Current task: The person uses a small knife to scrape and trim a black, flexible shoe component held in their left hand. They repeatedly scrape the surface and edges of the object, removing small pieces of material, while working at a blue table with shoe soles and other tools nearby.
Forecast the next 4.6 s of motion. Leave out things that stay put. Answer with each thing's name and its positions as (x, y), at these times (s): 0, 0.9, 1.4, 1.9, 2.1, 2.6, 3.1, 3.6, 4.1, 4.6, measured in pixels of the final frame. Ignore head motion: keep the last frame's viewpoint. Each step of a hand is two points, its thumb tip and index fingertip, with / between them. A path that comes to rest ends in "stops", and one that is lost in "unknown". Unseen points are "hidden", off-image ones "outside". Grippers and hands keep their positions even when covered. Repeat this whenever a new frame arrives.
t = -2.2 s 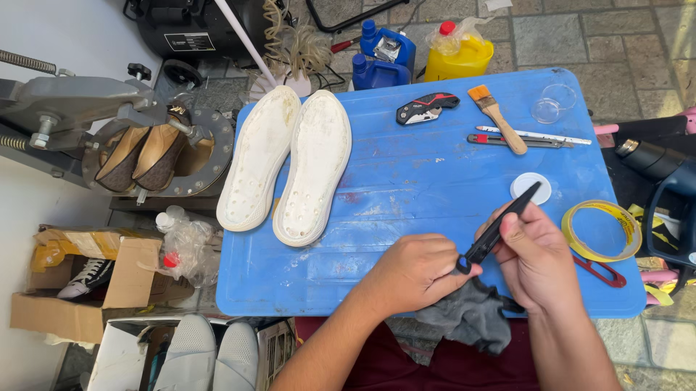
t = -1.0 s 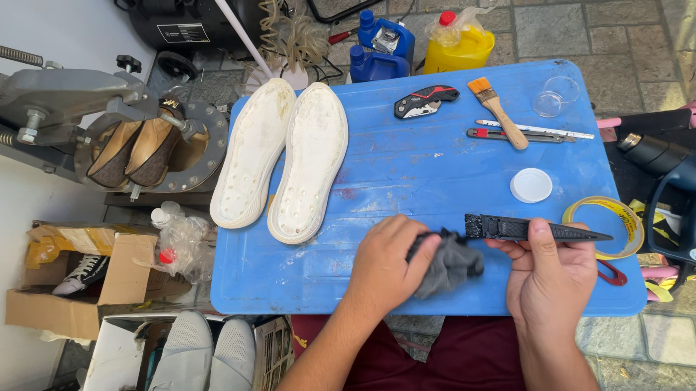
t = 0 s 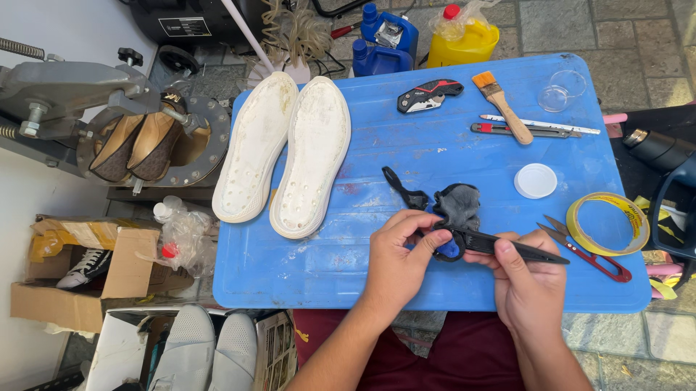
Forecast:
black tapered flexible strip: (506, 249) (462, 234) (445, 204) (457, 218) (454, 224) (455, 224) (448, 223) (437, 215) (429, 206) (423, 213)
gray cloth with black strap: (455, 212) (460, 292) (453, 286) (436, 303) (434, 303) (431, 305) (428, 307) (428, 304) (428, 294) (432, 295)
red-handled thread snips: (584, 250) (584, 250) (571, 248) (519, 225) (488, 215) (497, 215) (486, 214) (457, 209) (445, 201) (435, 194)
left hand: (446, 235)/(441, 223) (462, 226)/(465, 225) (454, 212)/(458, 211) (460, 228)/(464, 224) (460, 236)/(465, 223) (461, 237)/(463, 229) (451, 235)/(450, 223) (442, 227)/(439, 219) (431, 221)/(427, 214) (428, 225)/(424, 217)
right hand: (505, 244)/(507, 254) (475, 273)/(469, 257) (545, 272)/(567, 269) (520, 241)/(509, 229) (500, 232)/(488, 223) (491, 229)/(494, 215) (482, 234)/(484, 223) (457, 220)/(460, 211) (467, 187)/(467, 182) (452, 215)/(450, 207)

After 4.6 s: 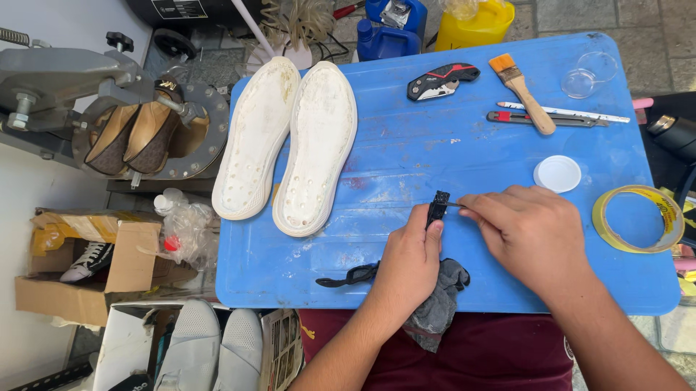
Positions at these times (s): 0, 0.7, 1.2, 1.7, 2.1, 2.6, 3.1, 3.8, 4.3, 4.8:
black tapered flexible strip: (436, 210) (447, 212) (441, 214) (442, 215) (442, 216) (441, 216) (449, 218) (436, 212) (438, 213) (450, 219)
red-handled thread snips: (459, 205) (465, 207) (469, 208) (484, 190) (469, 212) (469, 211) (497, 175) (457, 204) (470, 206) (497, 166)
right hand: (469, 213)/(466, 204) (475, 178)/(480, 175) (468, 214)/(474, 209) (479, 194)/(488, 187) (463, 218)/(472, 213) (464, 216)/(473, 211) (481, 168)/(491, 170) (458, 206)/(467, 201) (466, 215)/(475, 210) (481, 172)/(492, 172)

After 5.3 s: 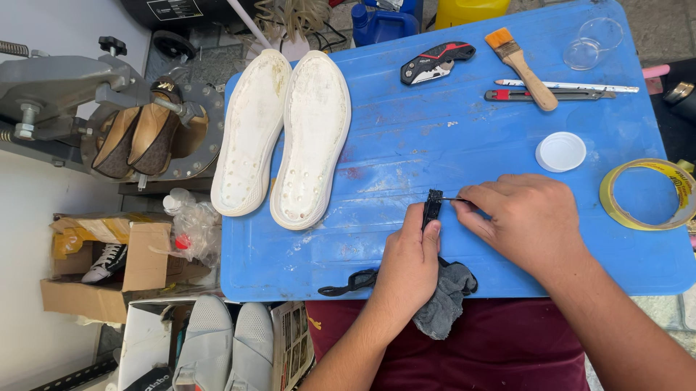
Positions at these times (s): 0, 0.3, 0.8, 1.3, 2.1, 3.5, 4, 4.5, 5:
black tapered flexible strip: (432, 209) (424, 202) (426, 217) (404, 150) (419, 156) (414, 162) (425, 166) (429, 165) (415, 161)
red-handled thread snips: (460, 200) (449, 196) (497, 145) (435, 148) (473, 115) (453, 138) (446, 142) (444, 150) (437, 157)
left hand: (437, 223)/(433, 210) (431, 217)/(423, 201) (430, 231)/(427, 224) (408, 161)/(407, 149) (424, 172)/(416, 165) (418, 174)/(411, 171) (424, 178)/(416, 174) (424, 179)/(418, 174) (418, 174)/(412, 170)
right hand: (459, 207)/(468, 202) (443, 195)/(452, 192) (486, 141)/(498, 143) (437, 154)/(445, 150) (467, 116)/(475, 115) (448, 135)/(459, 136) (438, 141)/(450, 141) (439, 150)/(448, 150) (430, 159)/(438, 156)

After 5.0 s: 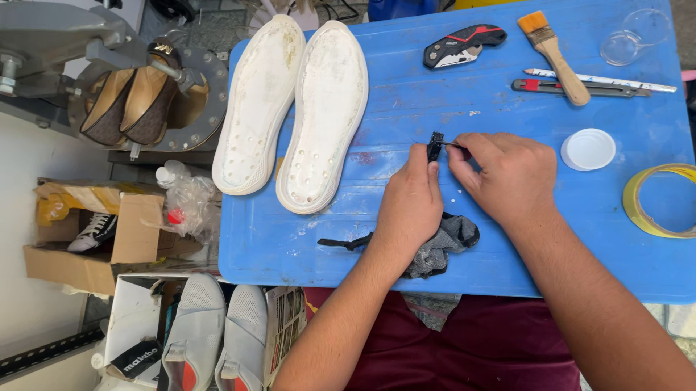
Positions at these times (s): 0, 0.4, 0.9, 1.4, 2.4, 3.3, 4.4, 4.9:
black tapered flexible strip: (434, 149) (432, 151) (444, 162) (453, 176) (453, 174) (458, 156) (441, 148) (440, 155)
red-handled thread snips: (458, 147) (485, 124) (504, 154) (500, 166) (503, 166) (520, 158) (484, 160) (484, 151)
left hand: (436, 163)/(429, 158) (436, 163)/(436, 156) (446, 173)/(459, 160) (455, 185)/(465, 174) (452, 184)/(460, 174) (453, 175)/(458, 136) (436, 164)/(440, 143) (435, 171)/(434, 150)
right hand: (450, 148)/(460, 146) (476, 125)/(487, 118) (487, 168)/(483, 125) (486, 181)/(479, 150) (482, 170)/(476, 148) (480, 172)/(480, 142) (469, 160)/(471, 148) (468, 150)/(471, 142)

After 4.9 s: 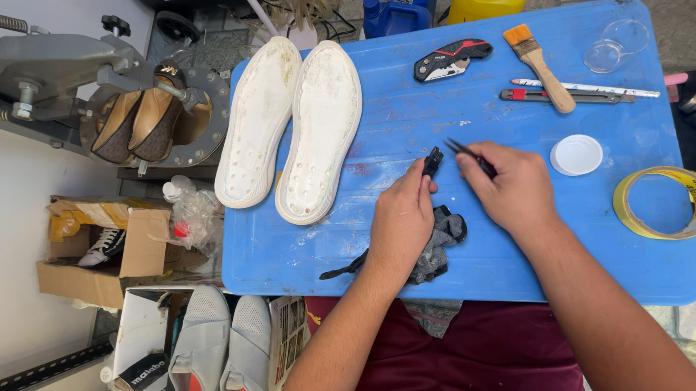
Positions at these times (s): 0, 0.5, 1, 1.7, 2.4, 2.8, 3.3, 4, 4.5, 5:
black tapered flexible strip: (432, 164) (429, 159) (427, 158) (415, 163) (425, 160) (421, 165) (440, 170) (448, 168) (427, 164) (430, 167)
red-handled thread snips: (474, 159) (462, 168) (458, 162) (468, 163) (453, 165) (466, 161) (467, 148) (465, 165) (464, 177) (466, 163)
left hand: (428, 179)/(426, 159) (427, 178)/(418, 155) (424, 176)/(417, 158) (429, 167)/(412, 163) (436, 167)/(422, 171) (435, 168)/(418, 177) (446, 173)/(425, 180) (442, 176)/(432, 180) (430, 173)/(424, 179) (435, 174)/(427, 180)
right hand: (459, 159)/(462, 151) (449, 170)/(455, 160) (450, 168)/(445, 171) (465, 151)/(456, 163) (446, 164)/(445, 179) (461, 150)/(455, 165) (464, 140)/(457, 153) (467, 140)/(460, 151) (456, 168)/(446, 182) (460, 155)/(452, 168)

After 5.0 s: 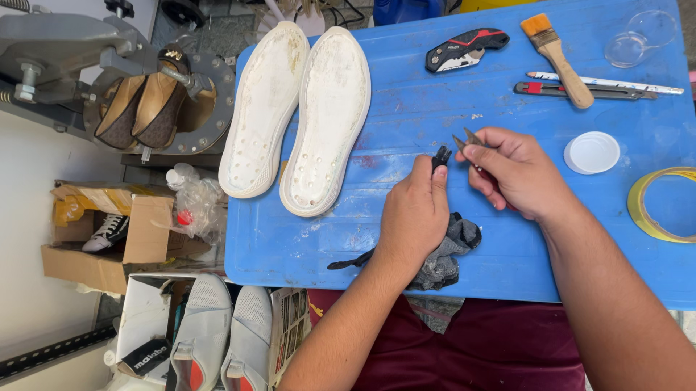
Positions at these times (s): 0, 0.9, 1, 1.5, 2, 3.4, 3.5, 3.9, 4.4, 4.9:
red-handled thread snips: (476, 156) (469, 155) (471, 153) (471, 169) (484, 139) (461, 164) (464, 160) (466, 168) (475, 134) (476, 160)
right hand: (470, 148)/(462, 161) (464, 150)/(455, 161) (465, 142)/(455, 155) (460, 164)/(452, 180) (481, 130)/(470, 140) (455, 161)/(447, 175) (466, 143)/(455, 155) (460, 165)/(455, 180) (480, 138)/(455, 130) (463, 168)/(448, 149)

